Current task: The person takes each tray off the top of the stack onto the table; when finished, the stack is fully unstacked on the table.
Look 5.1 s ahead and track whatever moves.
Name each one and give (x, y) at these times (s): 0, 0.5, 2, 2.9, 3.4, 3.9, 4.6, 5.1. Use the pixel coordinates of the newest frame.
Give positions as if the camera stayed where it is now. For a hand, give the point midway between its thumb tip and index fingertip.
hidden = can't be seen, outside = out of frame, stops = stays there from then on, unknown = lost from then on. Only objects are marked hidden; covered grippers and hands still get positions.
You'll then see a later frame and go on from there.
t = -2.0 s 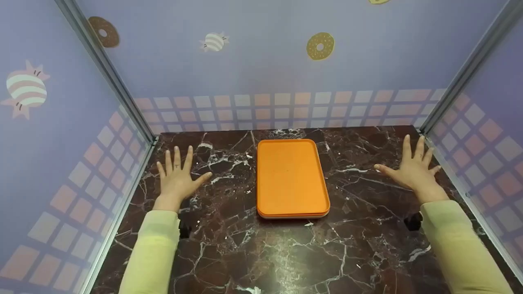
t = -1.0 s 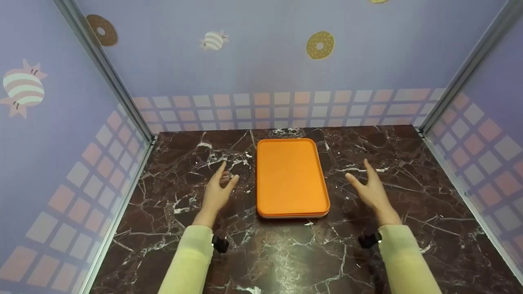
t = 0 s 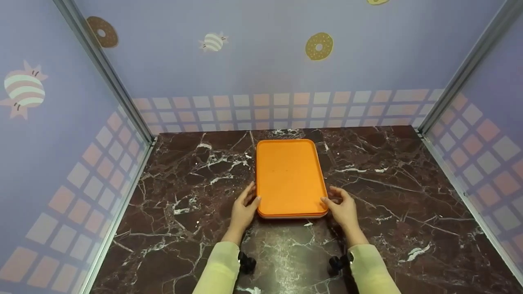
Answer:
light orange plastic tray: (290, 176) (290, 175) (306, 174) (340, 171) (366, 169) (386, 169) hidden hidden
right hand: (323, 189) (322, 192) (341, 192) (377, 193) (406, 193) (428, 193) unknown

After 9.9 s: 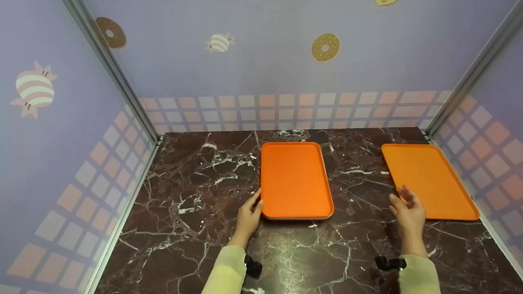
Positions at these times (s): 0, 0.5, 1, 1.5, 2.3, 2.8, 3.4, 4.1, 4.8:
red-orange plastic tray: (295, 178) (295, 178) (295, 178) (295, 178) (296, 176) (296, 175) (297, 174) (307, 175) (339, 169)
right hand: (392, 186) (362, 186) (342, 190) (329, 197) (328, 195) (326, 194) (328, 193) (340, 192) (375, 192)

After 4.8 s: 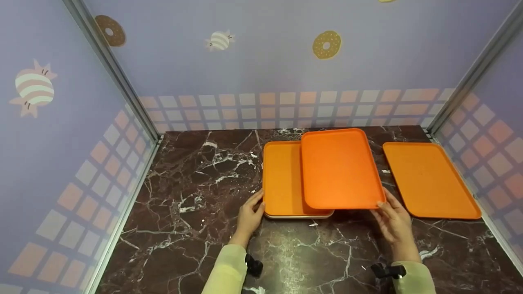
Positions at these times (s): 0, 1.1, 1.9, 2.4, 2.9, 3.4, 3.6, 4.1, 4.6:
red-orange plastic tray: (340, 167) (367, 173) (361, 175) stops
right hand: (377, 191) (407, 191) (398, 193) (400, 196) (397, 191) (391, 189) (386, 188) (362, 184) (338, 180)

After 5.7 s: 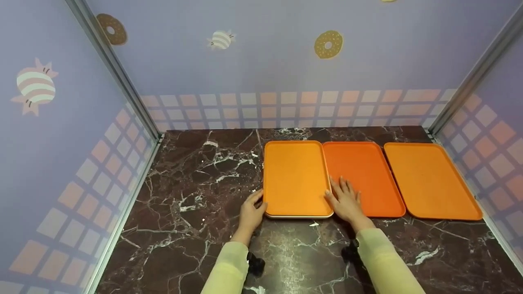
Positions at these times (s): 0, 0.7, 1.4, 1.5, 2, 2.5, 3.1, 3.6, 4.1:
light orange plastic tray: (297, 176) (295, 176) (284, 176) (285, 176) (284, 176) (273, 177) (246, 174) (230, 178) (229, 179)
left hand: (262, 192) (259, 190) (250, 190) (250, 191) (249, 190) (238, 191) (210, 192) (193, 195) (192, 194)

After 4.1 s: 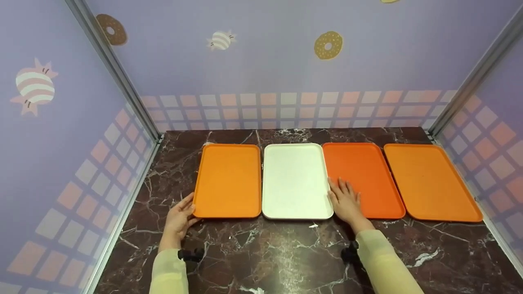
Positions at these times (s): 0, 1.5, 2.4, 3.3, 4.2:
left hand: (191, 195) (193, 199) (191, 196) (208, 188) (251, 189)

